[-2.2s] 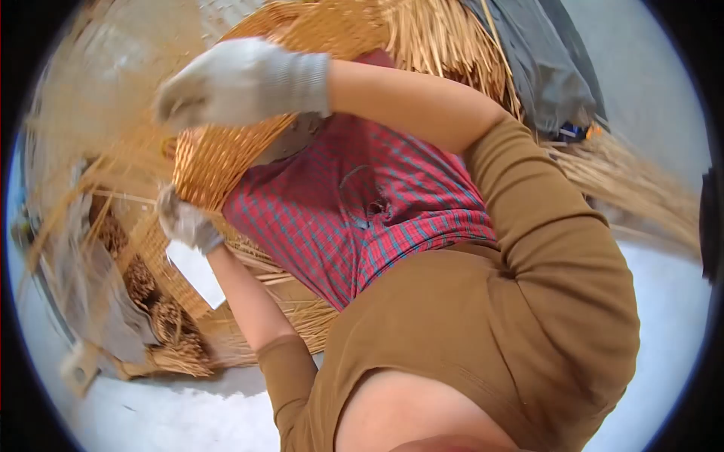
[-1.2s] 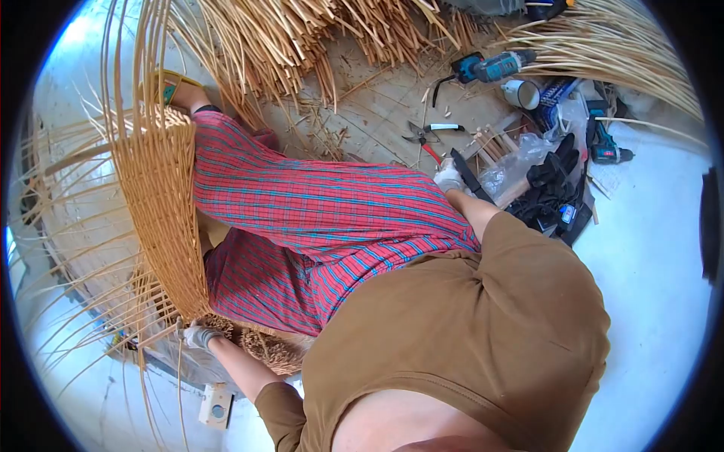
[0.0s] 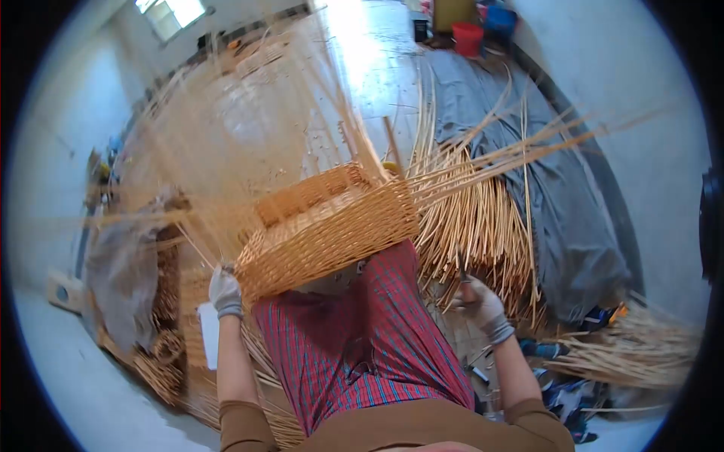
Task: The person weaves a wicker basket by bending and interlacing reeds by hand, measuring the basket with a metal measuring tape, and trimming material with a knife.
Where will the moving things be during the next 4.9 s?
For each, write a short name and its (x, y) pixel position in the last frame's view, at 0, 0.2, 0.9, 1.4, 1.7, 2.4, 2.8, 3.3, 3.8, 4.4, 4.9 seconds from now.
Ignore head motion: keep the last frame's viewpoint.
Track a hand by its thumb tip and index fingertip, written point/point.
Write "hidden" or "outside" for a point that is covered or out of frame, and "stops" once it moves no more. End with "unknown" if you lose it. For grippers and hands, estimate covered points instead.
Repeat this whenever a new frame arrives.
rectangular wicker basket: (322, 232) (306, 238) (259, 246) (253, 241) (252, 242) (262, 245) (276, 249) (282, 245) (289, 239) (295, 236) (303, 237)
wooden-handled knife: (463, 275) (384, 288) (289, 272) (279, 279) (276, 282) (273, 272) (413, 375) (426, 371) stops
long weaving reed: (366, 317) (402, 319) (284, 326) (286, 323) (284, 323) (273, 218) (276, 229) (292, 222) (194, 210) (314, 201) (361, 171)
left hand: (225, 267)/(228, 265) (245, 293)/(235, 275) (226, 291)/(222, 278) (229, 279)/(238, 264) (230, 278)/(239, 268) (239, 268)/(241, 269) (242, 268)/(240, 268) (242, 274)/(236, 271) (247, 255)/(254, 261) (282, 238)/(285, 244) (280, 221)/(267, 225)
right hand: (473, 285)/(462, 281) (364, 303)/(359, 294) (258, 270)/(262, 286) (252, 277)/(258, 290) (244, 280)/(256, 288) (251, 284)/(261, 288) (366, 367)/(364, 363) (296, 212)/(299, 208) (213, 200)/(210, 190) (295, 222)/(292, 213) (332, 202)/(327, 198)

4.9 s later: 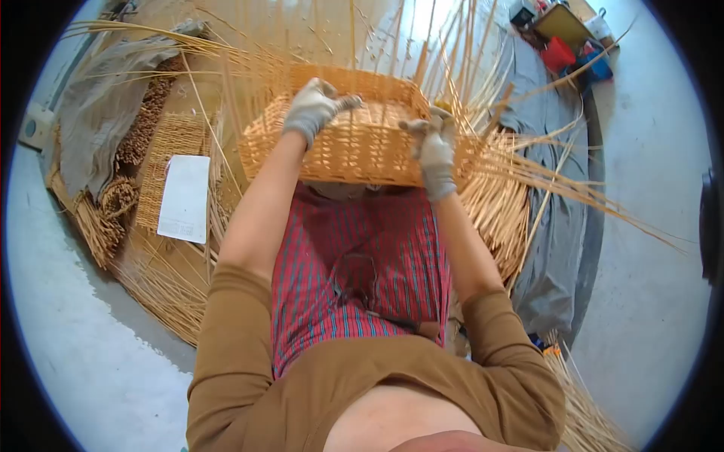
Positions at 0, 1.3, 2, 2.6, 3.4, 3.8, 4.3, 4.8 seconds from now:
blue metal tape measure: hidden hidden hidden hidden (366, 212) (548, 94) (536, 105) (524, 116)
long weaving reed: (475, 110) (470, 90) (522, 147) hidden hidden hidden hidden hidden
left hand: (355, 102)/(331, 98) (439, 119)/(427, 125) (459, 152)/(458, 127) (382, 259)/(378, 254) (365, 208)/(358, 210) (218, 55)/(223, 51) (224, 57)/(227, 46) (217, 59)/(215, 48)
right hand: (430, 118)/(426, 110) (491, 84)/(500, 69) (491, 131)/(488, 124) (350, 191)/(349, 180) (352, 226)/(356, 178) (527, 92)/(535, 90) (517, 91)/(525, 95) (510, 111)/(511, 106)

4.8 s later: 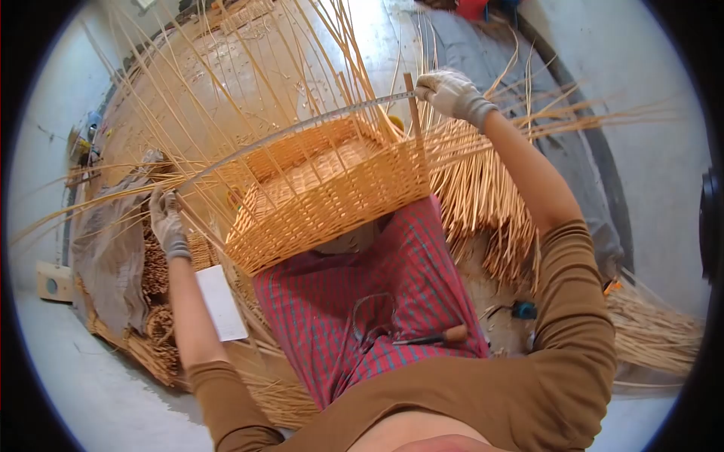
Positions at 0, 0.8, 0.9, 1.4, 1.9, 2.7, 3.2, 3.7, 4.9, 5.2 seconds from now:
rectangular wicker basket: (322, 190) (274, 154) (233, 167) (131, 229) (278, 189) (316, 203) (296, 197) (303, 189) (314, 195) (320, 190)
blue metal tape measure: (434, 93) (511, 251) (492, 221) outside (430, 55) (432, 143) (396, 137) (403, 146) (232, 188) (196, 201)
left hand: (172, 197)/(166, 188) (279, 36)/(279, 35) (128, 26)/(133, 29) unknown
right hand: (420, 98)/(422, 91) (523, 235)/(514, 238) (500, 200)/(493, 204) outside (422, 12)/(394, 24) (428, 114)/(419, 130) (391, 107)/(383, 125) (404, 116)/(390, 133) (211, 219)/(208, 212) (190, 214)/(196, 208)

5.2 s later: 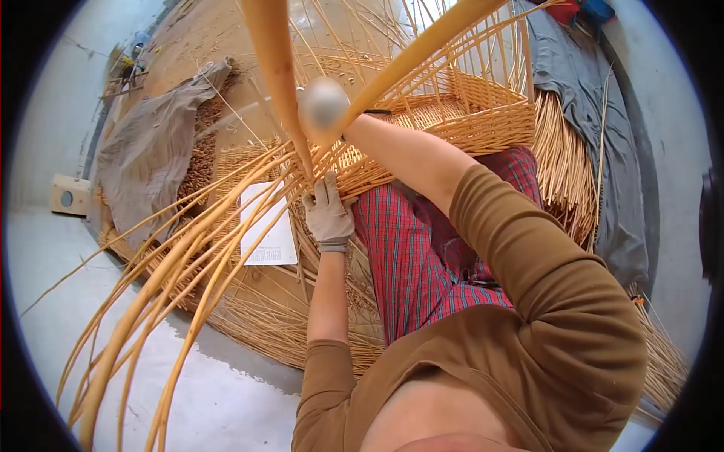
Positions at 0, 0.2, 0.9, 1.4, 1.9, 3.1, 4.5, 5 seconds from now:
rectangular wicker basket: (430, 124) (430, 123) (409, 130) (406, 128) (398, 131) (404, 134) stops
blue metal tape measure: (308, 93) (307, 90) (506, 175) (509, 165) (527, 143) (543, 55) (535, 44) (535, 44)
left hand: (348, 197)/(328, 170) (345, 198)/(330, 171) (298, 82)/(257, 81) (321, 229)/(317, 218) (348, 215)/(332, 201) (253, 107)/(255, 99) (256, 104)/(263, 94) (259, 105)/(263, 99)
right hand: (297, 104)/(302, 101) (299, 96)/(304, 97) (477, 148)/(470, 163) (498, 142)/(486, 157) (519, 122)/(510, 132) (528, 57)/(524, 58) (521, 40)/(513, 36) (524, 40)/(514, 36)

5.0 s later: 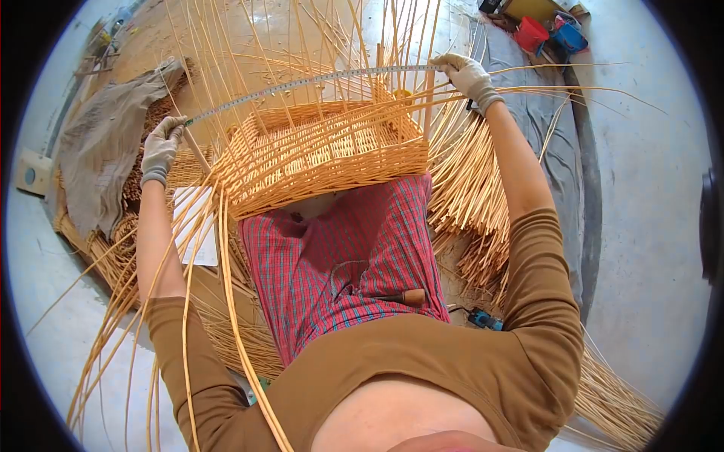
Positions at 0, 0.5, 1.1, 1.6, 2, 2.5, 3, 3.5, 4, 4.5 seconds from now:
left hand: (180, 126)/(185, 120) (182, 124)/(186, 118) (177, 151)/(178, 141) (151, 120)/(179, 109) (174, 123)/(178, 111) (178, 119)/(183, 113) (184, 125)/(188, 113) (184, 125)/(185, 117) (182, 122)/(185, 112) (182, 127)/(191, 118)

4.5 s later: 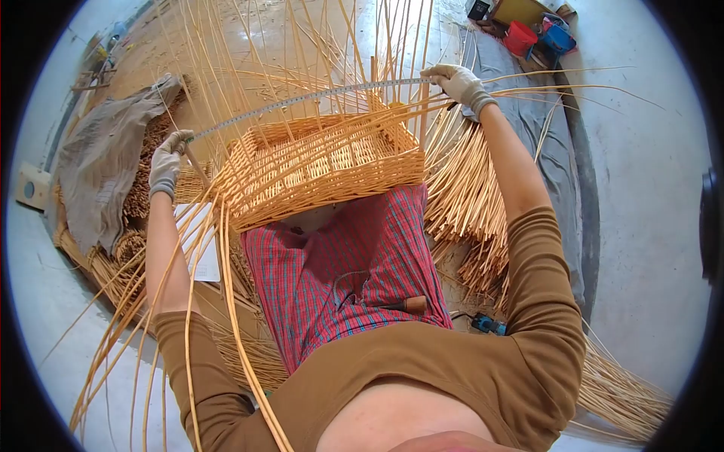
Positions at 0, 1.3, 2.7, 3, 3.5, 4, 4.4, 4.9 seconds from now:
rectangular wicker basket: (322, 167) (313, 169) (339, 150) (322, 158) (336, 152) (325, 157) (324, 159) (319, 163)
blue metal tape measure: (441, 81) (422, 291) stops
long weaving reed: hidden hidden (387, 198) (347, 202) (336, 177) (323, 147) (360, 139) (404, 133)
left hand: (183, 142)/(191, 134) (218, 217)/(224, 208) (265, 198)/(257, 202) (265, 202)/(259, 203) (251, 195)/(255, 201) (258, 197)/(259, 207) (257, 193)/(257, 201) (253, 174)/(238, 175)
right hand: (430, 76)/(420, 72) (303, 159)/(288, 154) (267, 162)/(265, 167) (208, 115)/(204, 107) (202, 219)/(207, 217) (297, 154)/(302, 149) (299, 160)/(295, 151) (358, 153)/(366, 147)

